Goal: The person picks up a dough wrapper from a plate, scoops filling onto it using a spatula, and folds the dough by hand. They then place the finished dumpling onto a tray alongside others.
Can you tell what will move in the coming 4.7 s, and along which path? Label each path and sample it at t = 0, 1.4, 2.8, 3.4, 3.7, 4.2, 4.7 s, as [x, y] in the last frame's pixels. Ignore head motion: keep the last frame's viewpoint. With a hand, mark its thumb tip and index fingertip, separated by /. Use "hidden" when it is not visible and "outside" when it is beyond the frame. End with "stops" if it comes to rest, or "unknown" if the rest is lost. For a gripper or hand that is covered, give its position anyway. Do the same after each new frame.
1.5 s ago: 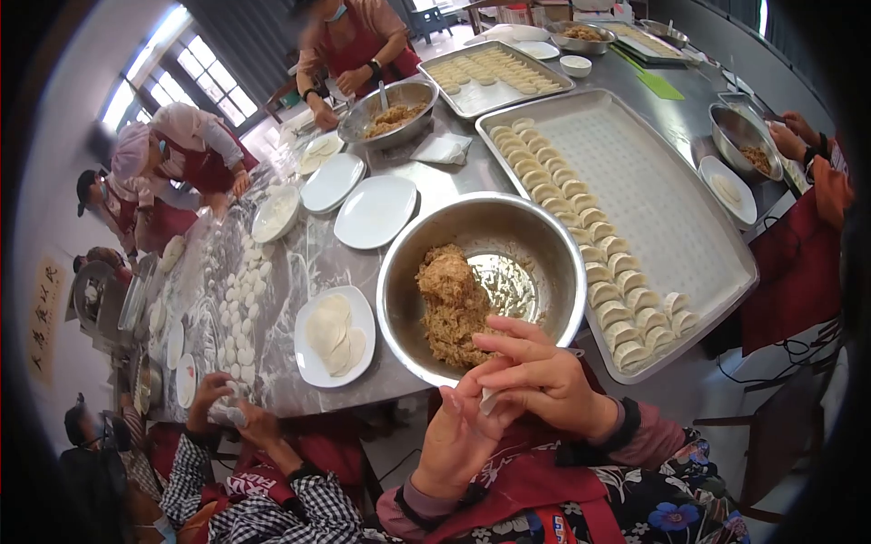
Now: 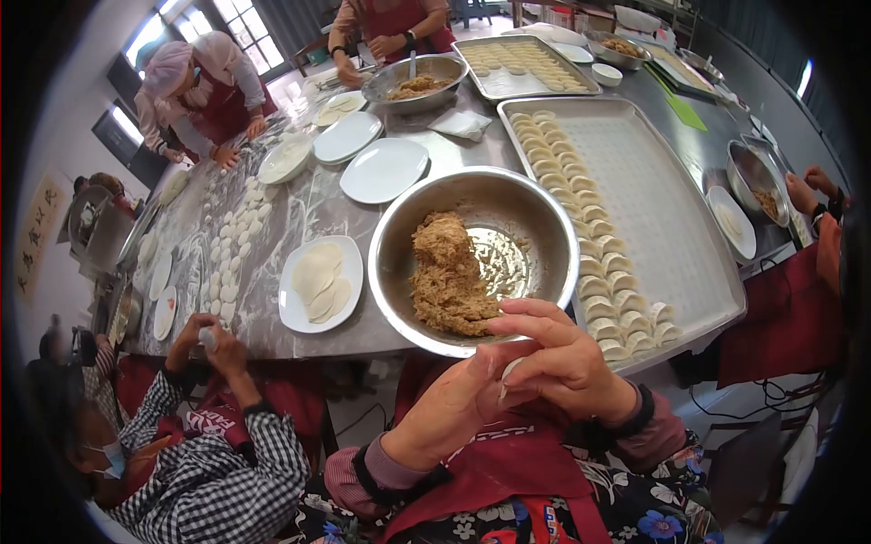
folded white dumpling: [512, 375] [543, 358] [655, 295] stops
flat metal spatula: hidden hidden [530, 328] [530, 328] [530, 328] [521, 331] [524, 310]
left hand: [481, 340]/[541, 344] [466, 321]/[537, 306] [292, 290]/[308, 278] [319, 279]/[300, 262] [333, 288]/[315, 269] [327, 304]/[321, 282] [338, 299]/[336, 284]
right hand: [515, 392]/[513, 379] [545, 363]/[536, 329] [663, 297]/[661, 289] [670, 291]/[668, 271] [587, 325]/[583, 301] [532, 345]/[532, 320] [514, 342]/[523, 337]

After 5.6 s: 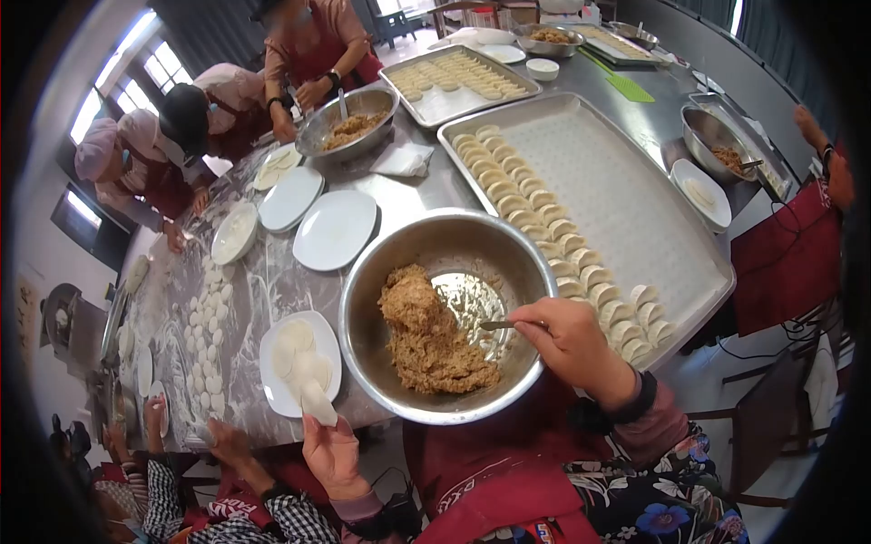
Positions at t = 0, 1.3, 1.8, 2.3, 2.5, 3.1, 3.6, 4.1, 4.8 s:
round dough wrapper: [317, 403] [336, 413] [401, 381] [409, 378] [367, 374] [335, 398] [337, 404] [374, 393] [387, 385]
flat metal spatula: [506, 324] [520, 361] [456, 382] [461, 393] [497, 341] [517, 364] [497, 363] [477, 361] [465, 382]
left hand: [305, 418]/[305, 396] [313, 429]/[322, 401] [337, 406]/[392, 356] [337, 398]/[405, 350] [303, 402]/[351, 354] [292, 421]/[319, 382] [297, 425]/[320, 388] [322, 414]/[355, 370] [329, 406]/[379, 361]
right hand: [522, 326]/[519, 319] [547, 346]/[534, 344] [521, 420]/[504, 411] [518, 436]/[501, 427] [577, 358]/[562, 349] [544, 350]/[532, 351] [516, 354]/[504, 354] [546, 360]/[526, 349] [526, 422]/[512, 417]

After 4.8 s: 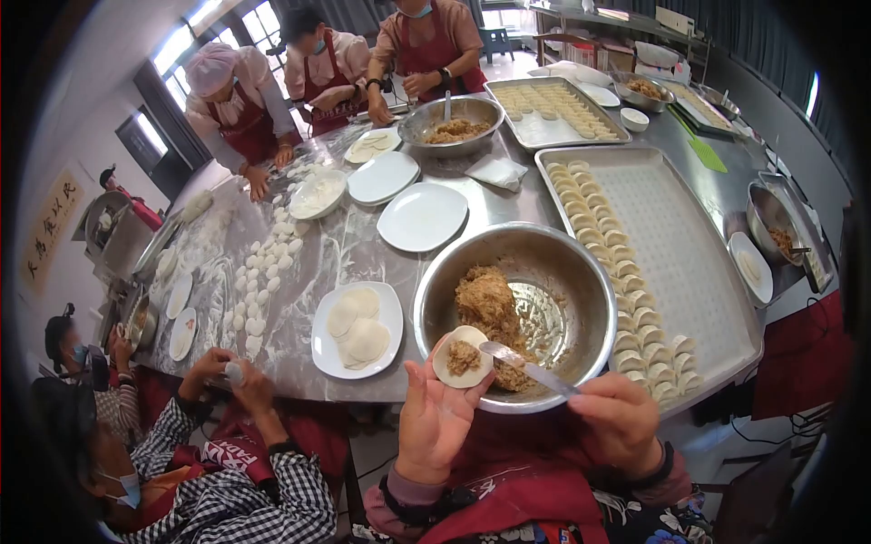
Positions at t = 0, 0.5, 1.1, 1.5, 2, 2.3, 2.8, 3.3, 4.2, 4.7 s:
round dough wrapper: [463, 358] [478, 372] [480, 377] [477, 373] [439, 369] [408, 379] [512, 373] [529, 411] [566, 498] [592, 516]
flat metal spatula: [533, 370] [539, 358] [542, 365] [529, 371] [585, 333] [569, 381] [569, 408] hidden hidden hidden
left hand: [405, 363]/[458, 336] [421, 370]/[472, 346] [429, 369]/[479, 352] [423, 374]/[473, 350] [375, 373]/[423, 344] [363, 385]/[390, 359] [458, 372]/[506, 347] [499, 395]/[541, 371] [567, 504]/[572, 468] outside/[618, 508]
right hand: [581, 412]/[574, 402] [598, 346]/[584, 344] [603, 347]/[588, 345] [588, 362]/[574, 358] [642, 337]/[630, 329] [590, 396]/[584, 388] [572, 433]/[580, 392] [576, 448]/[575, 441] [589, 495]/[589, 487] [594, 509]/[586, 486]

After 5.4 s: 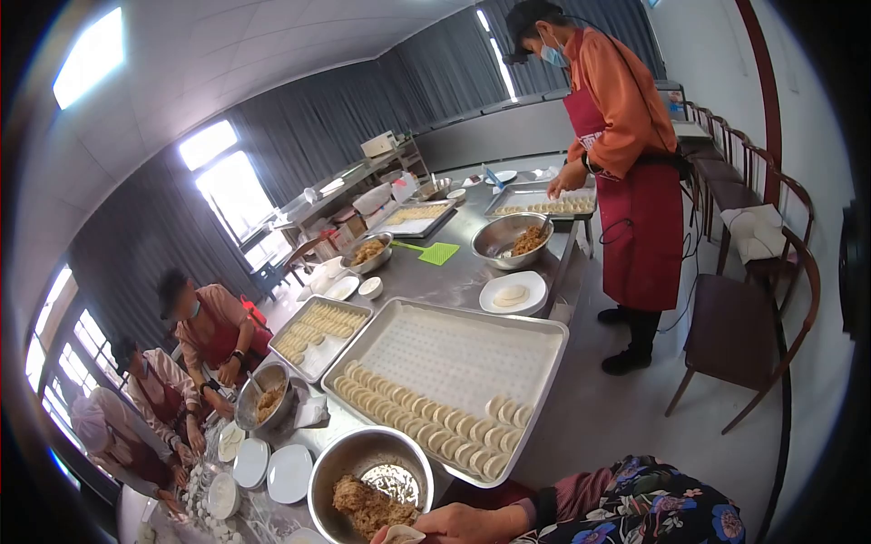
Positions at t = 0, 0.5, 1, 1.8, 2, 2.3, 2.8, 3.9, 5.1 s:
round dough wrapper: [401, 536] outside outside [343, 508] [345, 507] [354, 507] [354, 512] [362, 521] [362, 518]
left hand: outside/[398, 529] outside/[377, 542] outside [350, 516]/[324, 495] [355, 515]/[330, 497] [364, 513]/[340, 498] [365, 515]/[348, 502] [374, 522]/[360, 507] [367, 522]/[353, 506]
right hand: [424, 541]/[412, 538] outside [441, 485]/[434, 482] [371, 493]/[362, 486] [364, 503]/[356, 496] [368, 502]/[363, 495] [366, 503]/[362, 497] [370, 512]/[367, 505] [373, 511]/[368, 505]

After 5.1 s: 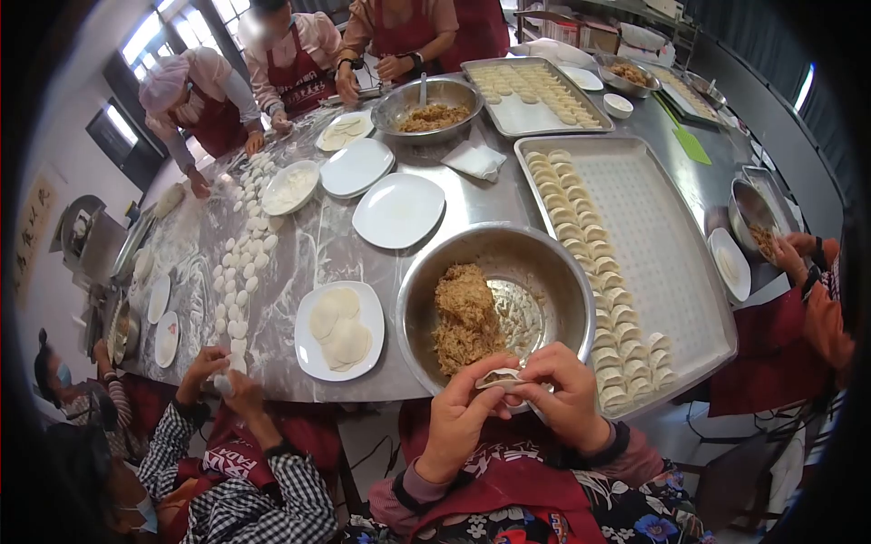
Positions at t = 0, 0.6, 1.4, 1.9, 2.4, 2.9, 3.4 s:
round dough wrapper: [499, 379] [503, 383] [503, 388] [505, 387] [500, 389] [506, 397] [503, 390]
left hand: [501, 390]/[498, 353] [511, 396]/[499, 351] [512, 397]/[500, 353] [503, 394]/[504, 362] [492, 391]/[480, 356] [499, 403]/[499, 372] [500, 408]/[493, 363]
right hand: [520, 382]/[526, 373] [519, 386]/[524, 379] [521, 386]/[524, 372] [512, 387]/[516, 377] [510, 394]/[515, 387] stops

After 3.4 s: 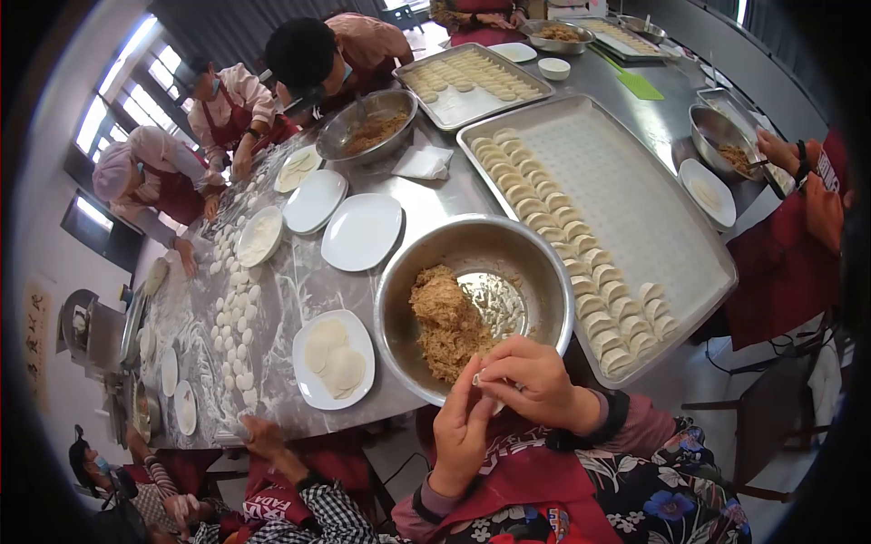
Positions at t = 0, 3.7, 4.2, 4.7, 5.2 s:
round dough wrapper: [483, 384] hidden [488, 370] [511, 369] [537, 367]

